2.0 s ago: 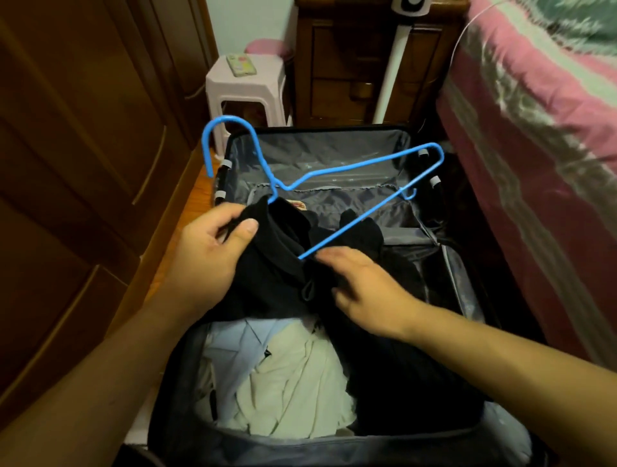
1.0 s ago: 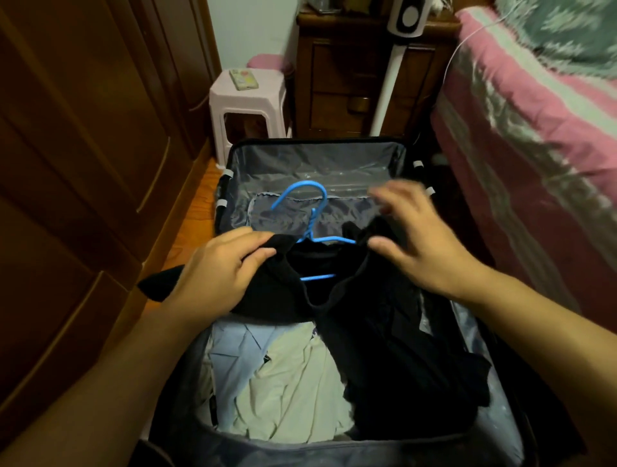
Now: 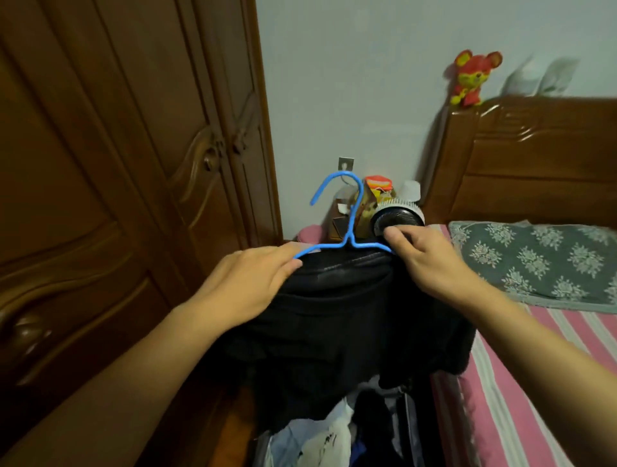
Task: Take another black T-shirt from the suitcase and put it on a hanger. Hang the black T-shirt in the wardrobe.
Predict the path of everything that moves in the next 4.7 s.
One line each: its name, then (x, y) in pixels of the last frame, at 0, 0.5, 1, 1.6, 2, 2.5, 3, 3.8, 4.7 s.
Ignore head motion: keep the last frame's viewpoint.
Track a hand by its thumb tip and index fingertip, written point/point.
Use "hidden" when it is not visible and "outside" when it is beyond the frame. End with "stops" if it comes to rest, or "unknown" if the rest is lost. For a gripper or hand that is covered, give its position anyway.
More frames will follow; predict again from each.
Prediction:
plain black T-shirt: (328, 337) (349, 374) (384, 416) (330, 395) (358, 413) (389, 463) outside hidden hidden
blue plastic hanger: (349, 244) (342, 209) (282, 229) (263, 159) (345, 177) (271, 243) outside hidden hidden
left hand: (299, 260)/(306, 247) (282, 228)/(272, 214) (200, 252)/(187, 240) (204, 206)/(180, 208) (204, 341)/(208, 324) (197, 373)/(207, 396) outside unknown
right hand: (384, 227)/(398, 255) (436, 230)/(415, 247) (394, 267)/(407, 283) (394, 223)/(385, 176) (381, 176)/(376, 191) (337, 220)/(324, 220) (216, 461)/(94, 466) unknown

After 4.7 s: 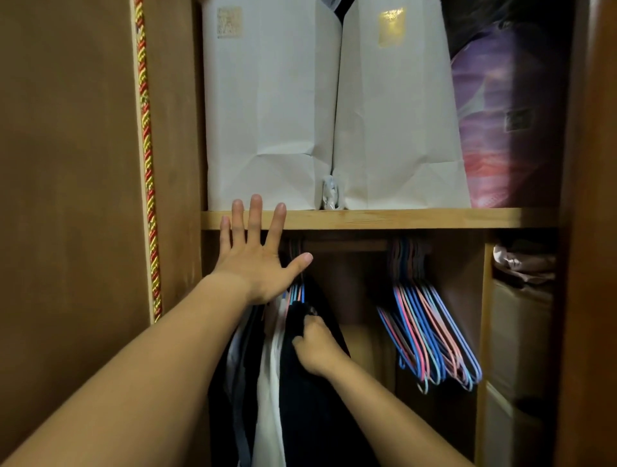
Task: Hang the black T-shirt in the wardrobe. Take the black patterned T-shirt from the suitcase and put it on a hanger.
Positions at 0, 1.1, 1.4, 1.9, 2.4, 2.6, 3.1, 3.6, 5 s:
plain black T-shirt: (318, 404) (329, 418) (329, 418) hidden hidden hidden hidden hidden hidden
blue plastic hanger: hidden (370, 290) (422, 422) hidden hidden hidden hidden hidden hidden
left hand: (310, 252)/(277, 202) (312, 252)/(274, 200) (377, 376)/(360, 316) unknown
right hand: (296, 337)/(304, 324) (383, 349)/(385, 323) outside unknown

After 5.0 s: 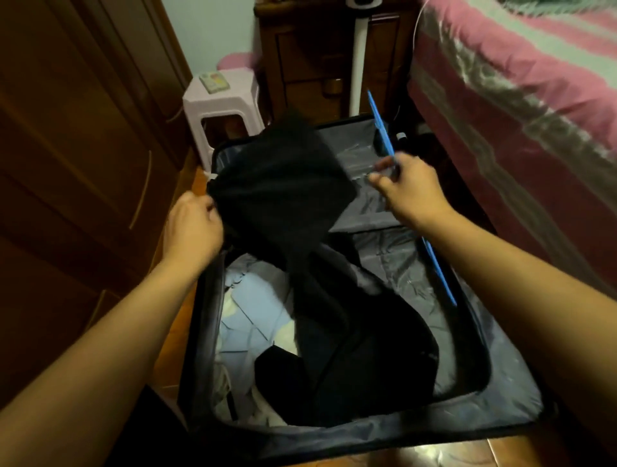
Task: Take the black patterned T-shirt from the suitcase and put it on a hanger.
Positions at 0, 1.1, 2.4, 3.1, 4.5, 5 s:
black T-shirt with grey lettering: (313, 279) (338, 328) outside (279, 272) (260, 255) (269, 259)
blue plastic hanger: (400, 178) (418, 235) outside (410, 235) (364, 239) (323, 229)
left hand: (206, 212)/(210, 210) (296, 265)/(287, 260) outside (311, 324)/(298, 331) (282, 241)/(291, 226) (296, 247)/(297, 234)
right hand: (372, 174)/(376, 173) (403, 232)/(408, 246) outside (407, 243)/(395, 235) (357, 236)/(360, 245) (340, 235)/(340, 226)

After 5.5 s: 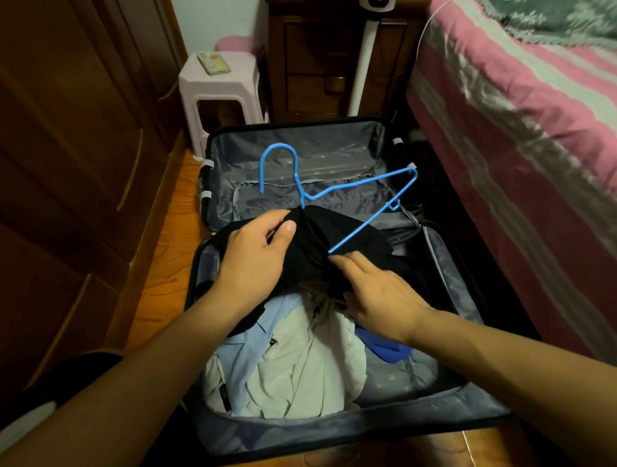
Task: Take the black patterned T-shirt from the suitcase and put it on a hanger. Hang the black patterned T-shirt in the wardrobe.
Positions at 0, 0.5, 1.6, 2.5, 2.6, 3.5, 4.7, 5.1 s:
black T-shirt with grey lettering: (313, 252) (301, 259) (336, 237) hidden hidden hidden hidden hidden
blue plastic hanger: (307, 199) (275, 188) (324, 207) hidden hidden hidden hidden hidden
left hand: (287, 219)/(298, 211) (263, 212)/(272, 202) (297, 228)/(300, 220) unknown
right hand: (348, 293)/(330, 252) (326, 295)/(327, 287) (381, 222)/(363, 211) unknown

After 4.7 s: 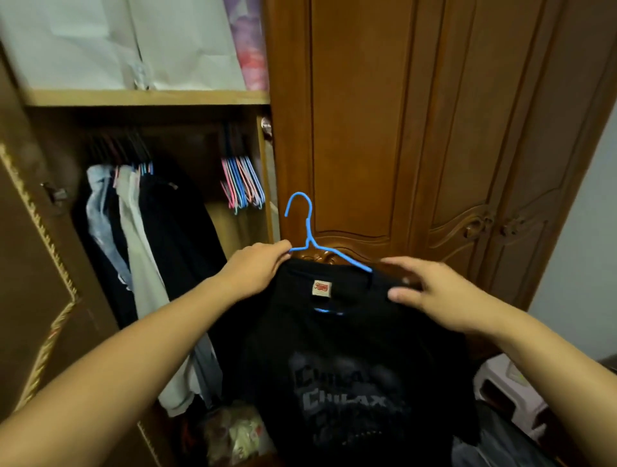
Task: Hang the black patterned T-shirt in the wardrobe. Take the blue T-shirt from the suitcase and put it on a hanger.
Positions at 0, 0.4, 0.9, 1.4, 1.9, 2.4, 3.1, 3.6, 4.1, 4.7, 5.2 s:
black T-shirt with grey lettering: (342, 376) (269, 325) (220, 246) (219, 219) (180, 243) (181, 235) (181, 235) (181, 235) hidden hidden hidden
blue plastic hanger: (310, 245) (263, 223) (201, 170) (199, 153) (148, 167) (154, 167) (154, 167) (154, 167) hidden hidden hidden
pink plastic hanger: hidden hidden hidden hidden (213, 165) (213, 165) (189, 151) (241, 251) outside outside outside
left hand: (289, 252)/(283, 259) (237, 226)/(236, 218) (117, 117)/(97, 81) (128, 107)/(104, 70) (133, 111)/(106, 73) (140, 116)/(103, 72) (138, 115)/(103, 70) (227, 238)/(214, 228) outside outside outside
right hand: (388, 288)/(377, 260) (297, 275)/(273, 251) (228, 208)/(208, 183) (204, 171)/(194, 152) (158, 202)/(155, 186) (237, 205)/(229, 193) (215, 177)/(211, 175) (277, 311)/(278, 295) outside outside outside

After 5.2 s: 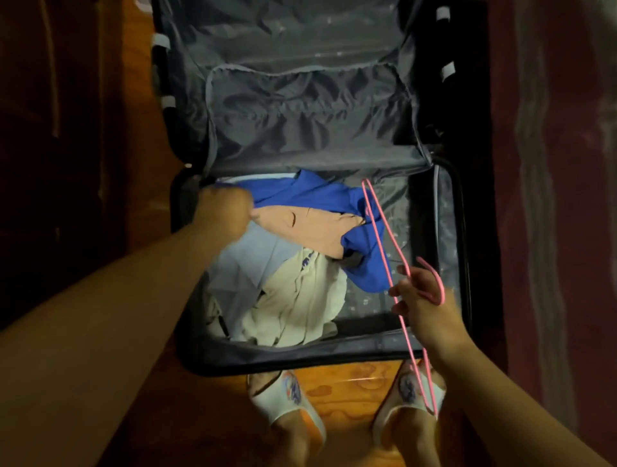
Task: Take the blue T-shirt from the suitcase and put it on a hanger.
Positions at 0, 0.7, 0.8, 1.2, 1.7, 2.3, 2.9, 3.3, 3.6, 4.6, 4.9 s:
pink plastic hanger: (407, 284) (403, 315) (415, 342) (545, 384) hidden hidden hidden hidden hidden hidden hidden
blue T-shirt: (323, 199) (322, 248) (336, 284) (371, 260) hidden hidden hidden hidden hidden hidden hidden
peach garment: (307, 227) (331, 262) (334, 266) (346, 282) (282, 366) (269, 346) (263, 313) stops
left hand: (238, 212)/(241, 210) (275, 301)/(280, 303) (284, 358)/(291, 353) (310, 294)/(309, 328) unknown
right hand: (402, 280)/(399, 267) (397, 309)/(393, 299) (406, 336)/(400, 322) (521, 358)/(528, 307) unknown

